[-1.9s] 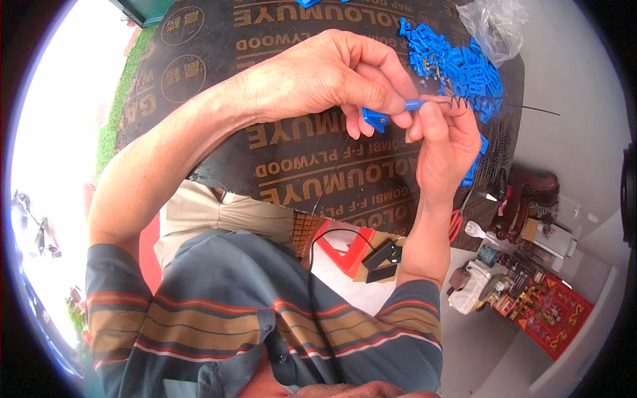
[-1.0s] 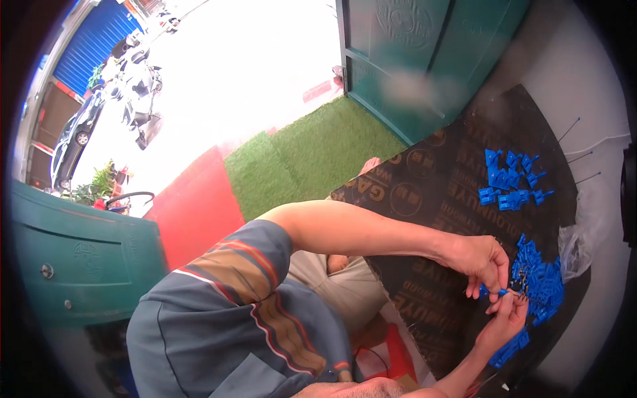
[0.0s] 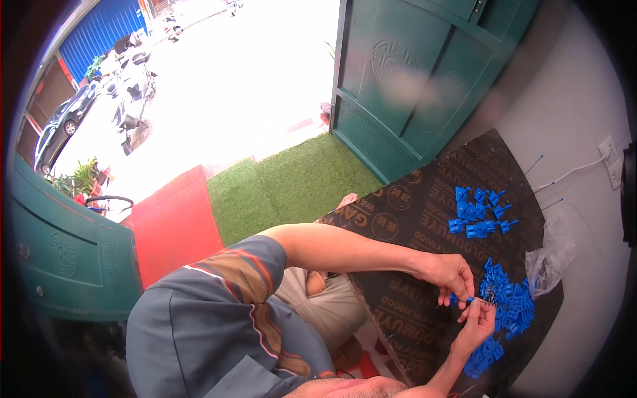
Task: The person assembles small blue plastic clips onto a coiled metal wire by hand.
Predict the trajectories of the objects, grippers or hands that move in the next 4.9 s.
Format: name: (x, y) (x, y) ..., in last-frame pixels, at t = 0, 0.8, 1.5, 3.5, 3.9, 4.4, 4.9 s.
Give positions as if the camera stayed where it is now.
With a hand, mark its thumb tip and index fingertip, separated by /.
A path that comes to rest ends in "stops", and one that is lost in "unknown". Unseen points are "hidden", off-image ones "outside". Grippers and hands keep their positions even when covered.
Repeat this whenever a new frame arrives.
left hand: (464, 299)/(466, 300) (466, 305)/(466, 304) (467, 300)/(466, 302) (462, 302)/(462, 300) (463, 301)/(463, 299) (462, 301)/(474, 291) (462, 300)/(471, 288)
right hand: (478, 300)/(475, 303) (477, 305)/(475, 307) (473, 305)/(474, 301) (468, 305)/(472, 303) (471, 305)/(474, 303) (465, 303)/(469, 302) (459, 301)/(467, 301)

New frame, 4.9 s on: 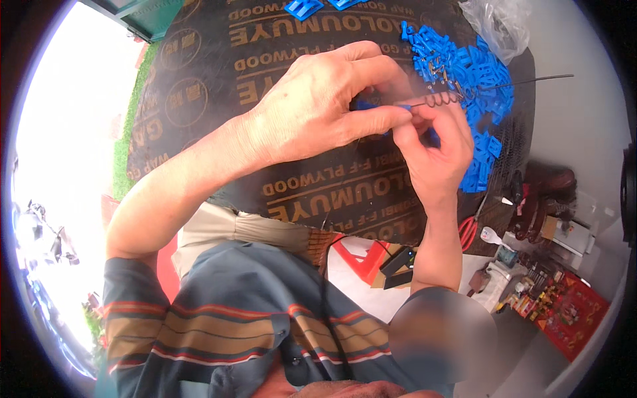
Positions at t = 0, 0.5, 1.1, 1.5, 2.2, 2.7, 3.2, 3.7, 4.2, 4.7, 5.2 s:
blue plastic clip base with stem: (366, 105) (361, 106) (381, 109) (393, 111) (426, 137) (430, 143) (436, 149) stops
black coiled metal wire: (453, 97) (430, 108) (390, 86) (368, 36) (359, 53) (358, 57) (362, 59) (361, 54) (364, 60) stops
small blue plastic cone sleeve: (404, 107) (396, 101) (387, 92) (380, 87) (407, 105) stops
left hand: (398, 119)/(403, 90) (387, 119)/(384, 101) (376, 104)/(364, 96) (382, 71)/(378, 76) (390, 92)/(398, 93) (394, 101)/(405, 100) (398, 112)/(410, 106) (396, 112)/(408, 104) (399, 115)/(407, 108) stops
right hand: (396, 115)/(410, 110) (383, 120)/(395, 114) (377, 114)/(386, 112) (374, 112)/(391, 99) (403, 115)/(423, 108) (405, 116)/(425, 114) (406, 121)/(428, 118) (405, 123)/(424, 120) (406, 126)/(438, 111) (406, 124)/(430, 112) (405, 125)/(431, 114)

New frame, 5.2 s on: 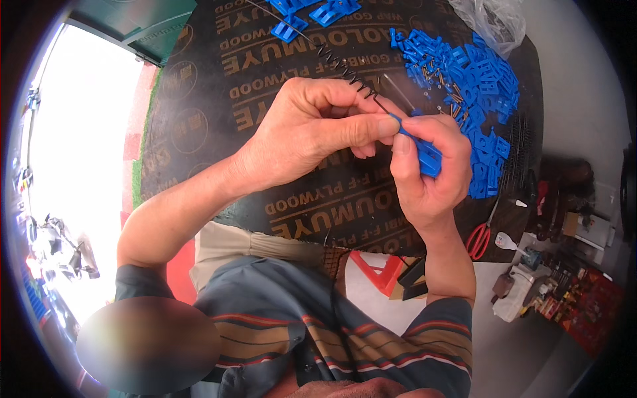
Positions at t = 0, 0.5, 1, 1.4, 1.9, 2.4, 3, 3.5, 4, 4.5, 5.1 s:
blue plastic clip base with stem: (428, 157) (434, 150) (391, 135) (365, 127) (364, 122) (362, 114) (358, 111) (356, 118) (352, 118) (355, 116) (338, 110)
black coiled metal wire: (346, 72) (354, 69) (395, 111) (420, 106) (464, 104) (464, 109) (462, 114) (459, 116) (458, 120) (460, 116) (436, 111)
small blue plastic cone sleeve: (395, 119) (402, 120) (373, 118) (387, 117) (404, 117) (403, 113) (403, 114) (398, 114) (399, 117) (397, 116) (364, 107)
left hand: (381, 126)/(392, 123) (385, 126)/(396, 120) (360, 135)/(369, 110) (368, 134)/(374, 111) (383, 135)/(380, 117) (385, 121)/(389, 109) (386, 121)/(390, 119) (382, 125)/(383, 114) (386, 127)/(389, 114) (386, 126)/(389, 114) (378, 128)/(380, 110)
right hand: (394, 136)/(416, 123) (400, 139)/(419, 115) (377, 126)/(393, 104) (385, 120)/(402, 118) (425, 110)/(429, 107) (427, 112)/(427, 109) (421, 114)/(420, 108) (416, 115)/(419, 110) (412, 119)/(416, 114) (415, 116)/(416, 114) (394, 118)/(392, 115)

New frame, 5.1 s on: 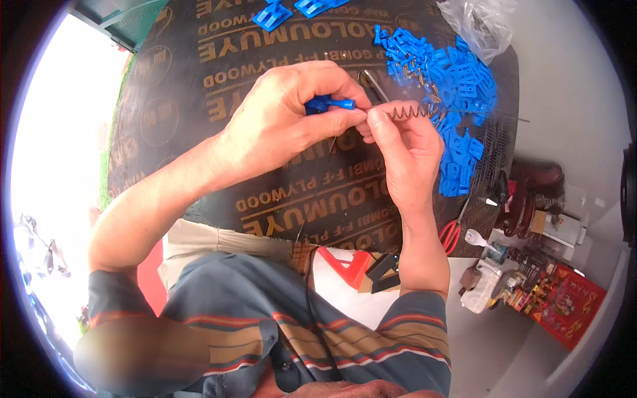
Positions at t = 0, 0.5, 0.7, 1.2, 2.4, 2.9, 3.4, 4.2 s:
blue plastic clip base with stem: (318, 104) (345, 102) (352, 100) hidden (332, 103) (328, 102) (331, 94) (327, 98)
black coiled metal wire: (418, 111) (490, 108) (486, 95) hidden (417, 82) (408, 95) (395, 93) (414, 90)
small blue plastic cone sleeve: (346, 103) (358, 104) (358, 101) hidden (376, 84) (376, 84) hidden hidden
small blue plastic cone sleeve: hidden hidden hidden hidden (405, 97) (396, 104) (387, 106) (371, 84)
left hand: (358, 126)/(361, 107) (350, 110)/(351, 97) (353, 106)/(353, 93) (371, 92)/(376, 79) (339, 78)/(352, 118) (333, 55)/(357, 122) (374, 110)/(379, 98) (358, 70)/(372, 79)
right hand: (374, 116)/(372, 113) (461, 94)/(454, 92) (470, 90)/(467, 90) (438, 91)/(440, 92) (409, 101)/(406, 97) (400, 112)/(397, 105) (392, 112)/(385, 109) (413, 110)/(403, 104)

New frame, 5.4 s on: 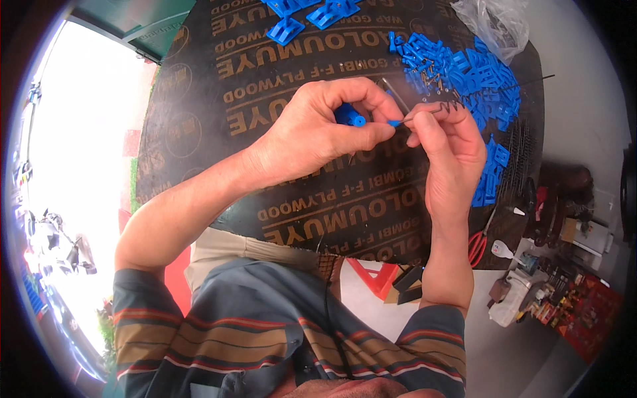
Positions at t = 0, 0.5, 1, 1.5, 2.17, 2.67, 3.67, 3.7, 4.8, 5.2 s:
blue plastic clip base with stem: (348, 115) (349, 116) (351, 113) (352, 116) (351, 109) (360, 106) (382, 115) (383, 117) (360, 117) (365, 119)
black coiled metal wire: (463, 102) (465, 104) (466, 119) (447, 118) (461, 121) (467, 120) (470, 125) (467, 126) (456, 111) (456, 114)
small blue plastic cone sleeve: (394, 123) (394, 123) (393, 120) (392, 121) (403, 116) (421, 115) (417, 118) (414, 119) (408, 112) (402, 116)
left hand: (385, 137)/(391, 123) (385, 136)/(391, 122) (383, 131)/(389, 121) (384, 129)/(386, 120) (385, 124)/(375, 110) (378, 126)/(388, 118) (376, 126)/(393, 111) (376, 128)/(394, 112) (381, 126)/(382, 112) (382, 125)/(383, 98)
right hand: (420, 118)/(423, 108) (423, 118)/(426, 110) (416, 120)/(423, 113) (410, 122)/(406, 117) (419, 117)/(405, 112) (439, 113)/(418, 109) (433, 115)/(420, 110) (431, 116)/(419, 111) (425, 108)/(410, 107) (414, 118)/(410, 108)

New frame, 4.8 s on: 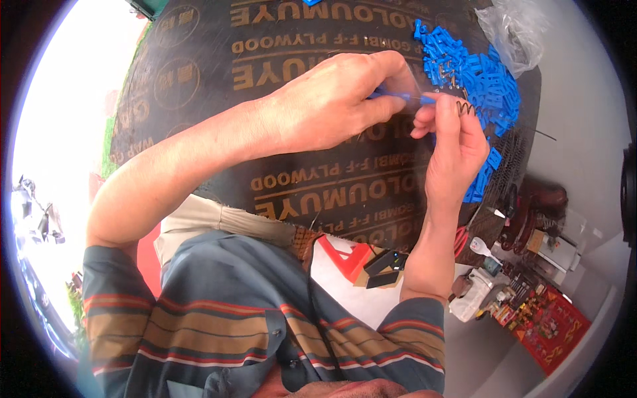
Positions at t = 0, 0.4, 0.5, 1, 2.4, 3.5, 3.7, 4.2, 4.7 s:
blue plastic clip base with stem: (380, 95) (388, 97) (387, 98) (384, 100) (380, 127) stops
small blue plastic cone sleeve: (427, 100) (422, 103) (421, 103) (424, 103) (416, 115) stops
left hand: (402, 108)/(403, 94) (406, 107)/(410, 81) (403, 109)/(410, 81) (410, 110)/(415, 92) (417, 101)/(412, 127) (416, 100)/(411, 121) (415, 97)/(412, 118) (414, 100)/(413, 121) (413, 102)/(413, 121)
right hand: (446, 101)/(429, 96) (435, 107)/(431, 97) (433, 107)/(430, 97) (436, 106)/(433, 101) (428, 113)/(432, 103) stops

